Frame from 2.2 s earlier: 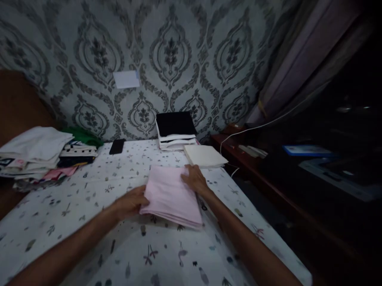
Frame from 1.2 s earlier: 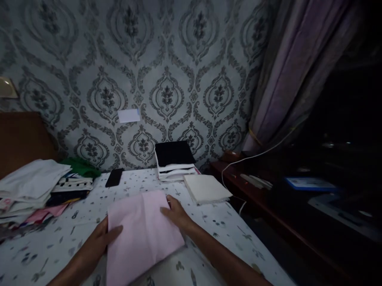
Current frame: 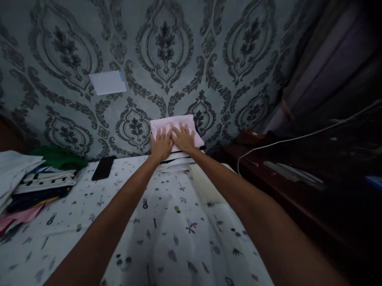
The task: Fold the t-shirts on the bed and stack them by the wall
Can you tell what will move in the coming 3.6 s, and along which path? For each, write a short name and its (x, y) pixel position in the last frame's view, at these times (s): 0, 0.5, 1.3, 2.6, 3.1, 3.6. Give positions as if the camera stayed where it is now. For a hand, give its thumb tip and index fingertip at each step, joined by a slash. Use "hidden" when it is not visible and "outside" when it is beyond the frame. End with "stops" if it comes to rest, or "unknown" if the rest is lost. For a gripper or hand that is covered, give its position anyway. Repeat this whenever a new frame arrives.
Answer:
pink folded t-shirt: (174, 130) (174, 131) (169, 137) stops
white t-shirt: (15, 168) (15, 168) (28, 166) (116, 208) (118, 197) (104, 228)
left hand: (173, 137)/(171, 126) (132, 195)/(140, 181) outside (53, 280)/(69, 242) (40, 223)/(42, 218) outside
right hand: (173, 131)/(174, 123) (172, 133)/(174, 127) (83, 275)/(82, 258) outside/(76, 262) (101, 245)/(105, 236) (165, 223)/(164, 219)

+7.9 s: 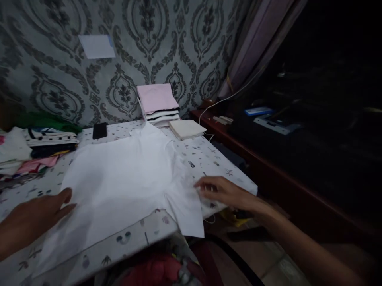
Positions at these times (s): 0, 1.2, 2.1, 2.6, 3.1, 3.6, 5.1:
white t-shirt: (122, 184) (130, 172) (129, 176) (147, 179) (145, 179) (142, 182) (138, 181)
left hand: (77, 203)/(70, 206) (188, 160)/(188, 159) (185, 208)/(193, 192) (140, 148)/(141, 143) (113, 151)/(115, 146) (90, 150)/(84, 149) (78, 153)/(71, 156)
right hand: (199, 191)/(196, 192) (190, 204)/(190, 202) (192, 181)/(196, 190) (159, 139)/(155, 137) (160, 138)/(157, 136) (159, 138)/(157, 137) (95, 155)/(91, 149)

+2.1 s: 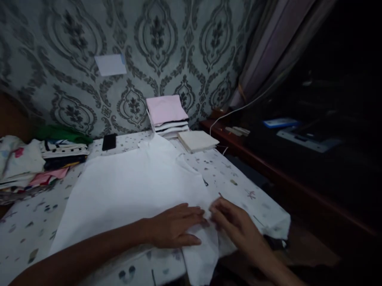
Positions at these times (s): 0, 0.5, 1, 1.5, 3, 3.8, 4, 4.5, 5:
white t-shirt: (134, 195) (153, 195) (151, 194) (147, 198) (144, 197) (144, 202) (142, 199) (147, 200) (144, 192)
left hand: (199, 243)/(207, 220) (146, 162)/(148, 156) (119, 164)/(122, 159) (97, 162)/(91, 162) (85, 165)/(78, 169) (82, 177)/(75, 179) (84, 182)/(78, 184) (78, 199)/(65, 208) (38, 272)/(28, 281)
right hand: (207, 209)/(211, 219) (166, 152)/(163, 150) (168, 150)/(165, 149) (167, 150)/(165, 149) (101, 167)/(98, 161) (95, 178)/(92, 178) (94, 179)/(92, 177) (117, 167)/(114, 162) (77, 280)/(65, 267)

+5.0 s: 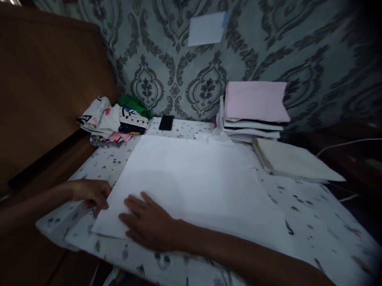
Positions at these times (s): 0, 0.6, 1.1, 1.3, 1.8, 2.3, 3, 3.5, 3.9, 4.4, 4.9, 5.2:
white t-shirt: (191, 189) (185, 193) (179, 188) (179, 192) (181, 198) (175, 204) (186, 206) (185, 204) (189, 207) (187, 207) (184, 206) (180, 206)
left hand: (106, 210)/(100, 211) (169, 156)/(170, 147) (157, 138)/(159, 135) (156, 137)/(158, 136) (147, 141)/(149, 142) (134, 158)/(141, 157) (133, 162)/(134, 162) (138, 149)/(137, 149) (161, 180)/(166, 181) (172, 195)/(179, 181) (176, 169)/(173, 168) (156, 167)/(154, 159)
right hand: (127, 236)/(121, 218) (205, 154)/(201, 151) (212, 136)/(208, 131) (212, 136)/(208, 133) (255, 153)/(249, 147) (247, 195)/(243, 192) (256, 167)/(253, 170) (254, 161)/(253, 164) (227, 165)/(228, 159) (181, 170)/(176, 172) (180, 167)/(174, 166) (179, 169)/(172, 169)

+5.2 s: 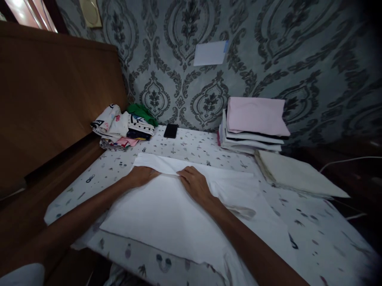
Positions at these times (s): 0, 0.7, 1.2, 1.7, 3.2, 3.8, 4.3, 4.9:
white t-shirt: (182, 211) (172, 209) (178, 208) (180, 208) (185, 212) (194, 211) (184, 207) (184, 208)
left hand: (160, 171)/(158, 164) (160, 167)/(158, 156) (157, 168)/(157, 157) (155, 168)/(156, 159) (216, 202)/(217, 197) (229, 192)/(224, 194) (240, 177)/(251, 178) (243, 180)/(256, 182)
right hand: (182, 175)/(176, 175) (185, 175)/(184, 173) (247, 178)/(241, 170) (263, 179)/(254, 175) (262, 218)/(255, 213) (256, 227)/(246, 224) (265, 182)/(269, 183) (268, 178)/(263, 170)

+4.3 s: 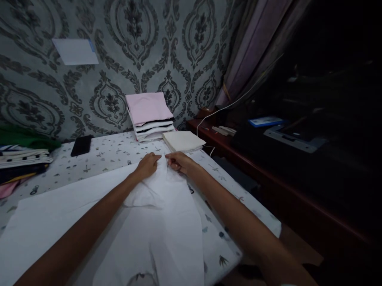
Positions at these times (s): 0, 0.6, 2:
white t-shirt: (110, 226) (110, 227) (115, 237)
left hand: (153, 162)/(162, 158) (155, 163)/(165, 159) (131, 202)/(136, 200)
right hand: (166, 157)/(167, 157) (166, 153)/(162, 150) (161, 164)/(158, 161)

